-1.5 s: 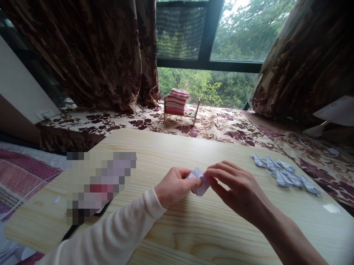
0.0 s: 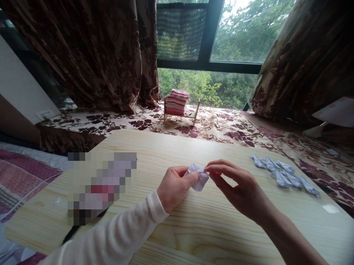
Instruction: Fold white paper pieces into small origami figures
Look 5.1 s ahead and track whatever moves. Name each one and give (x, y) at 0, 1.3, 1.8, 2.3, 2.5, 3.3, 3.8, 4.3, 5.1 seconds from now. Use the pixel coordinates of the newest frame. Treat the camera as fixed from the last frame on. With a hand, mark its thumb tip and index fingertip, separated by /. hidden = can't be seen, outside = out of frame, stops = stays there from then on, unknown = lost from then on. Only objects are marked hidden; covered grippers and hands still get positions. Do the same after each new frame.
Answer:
small folded white paper: (198, 177) (201, 177) (203, 181) (205, 182) (205, 182) (204, 180) (206, 186) (206, 185) (208, 191)
left hand: (202, 174)/(205, 181) (202, 166)/(205, 181) (207, 174)/(210, 182) (206, 172)/(210, 185) (207, 172)/(209, 185) (205, 172)/(208, 182) (206, 178)/(205, 188) (212, 182)/(211, 191) (216, 185)/(215, 200)
right hand: (212, 175)/(204, 174) (207, 171)/(208, 182) (207, 171)/(206, 180) (208, 170)/(206, 180) (209, 171)/(206, 180) (209, 170)/(210, 184) (206, 171)/(210, 186) (208, 169)/(215, 186) (205, 178)/(209, 190)

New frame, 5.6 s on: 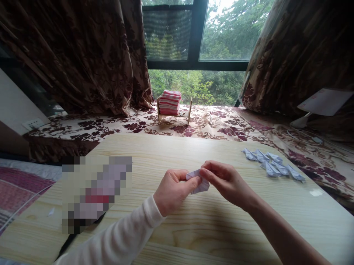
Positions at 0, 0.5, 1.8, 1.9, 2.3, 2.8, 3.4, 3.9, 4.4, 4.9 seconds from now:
small folded white paper: (199, 182) (198, 180) (192, 176) (191, 176) (190, 176) (189, 174) (189, 175) (188, 172) (188, 168) (192, 173)
left hand: (205, 180)/(206, 188) (200, 173)/(200, 183) (196, 178)/(197, 181) (194, 178)/(197, 179) (197, 181)/(199, 179) (194, 179)/(190, 182) (195, 176)/(190, 185) (195, 171)/(191, 181) (190, 168)/(184, 179) (195, 166)/(193, 181)
right hand: (200, 171)/(203, 180) (201, 168)/(206, 181) (198, 179)/(193, 171) (198, 177)/(194, 169) (198, 176)/(192, 170) (200, 173)/(193, 173) (200, 175)/(191, 174) (201, 175)/(190, 175) (199, 166)/(197, 175) (198, 168)/(200, 179)

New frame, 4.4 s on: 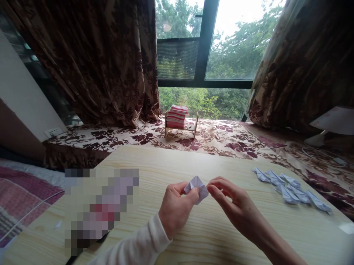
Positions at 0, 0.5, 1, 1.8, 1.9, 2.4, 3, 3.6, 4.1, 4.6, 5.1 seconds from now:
small folded white paper: (197, 188) (201, 194) (203, 203) (203, 194) (201, 190) (202, 194) (203, 197) (210, 203) (209, 207) (193, 179) (196, 183)
left hand: (199, 189)/(194, 201) (205, 188)/(203, 204) (209, 199)/(210, 212) (207, 189)/(209, 195) (205, 186)/(206, 192) (207, 189)/(208, 194) (210, 194)/(211, 200) (218, 198)/(215, 209) (215, 204)/(214, 215) (197, 176)/(194, 182) (205, 184)/(203, 182)
right hand: (209, 187)/(207, 197) (208, 190)/(210, 201) (205, 193)/(208, 206) (210, 185)/(209, 197) (210, 187)/(208, 196) (209, 191)/(208, 193) (205, 191)/(206, 194) (208, 187)/(214, 199) (206, 188)/(214, 205) (204, 182)/(201, 197) (205, 184)/(205, 196)

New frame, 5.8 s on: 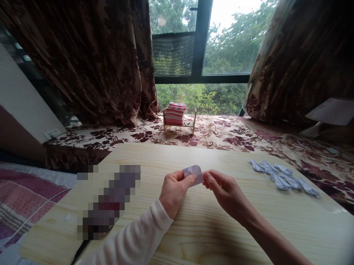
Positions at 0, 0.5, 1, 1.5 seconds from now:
small folded white paper: (193, 175) (198, 183) (199, 184) (204, 176)
left hand: (199, 174)/(201, 173) (206, 182)/(209, 186) (111, 193)/(124, 178) (151, 178)/(158, 164)
right hand: (205, 174)/(203, 184) (203, 179)/(201, 182) (205, 180)/(204, 182) (210, 174)/(209, 174)

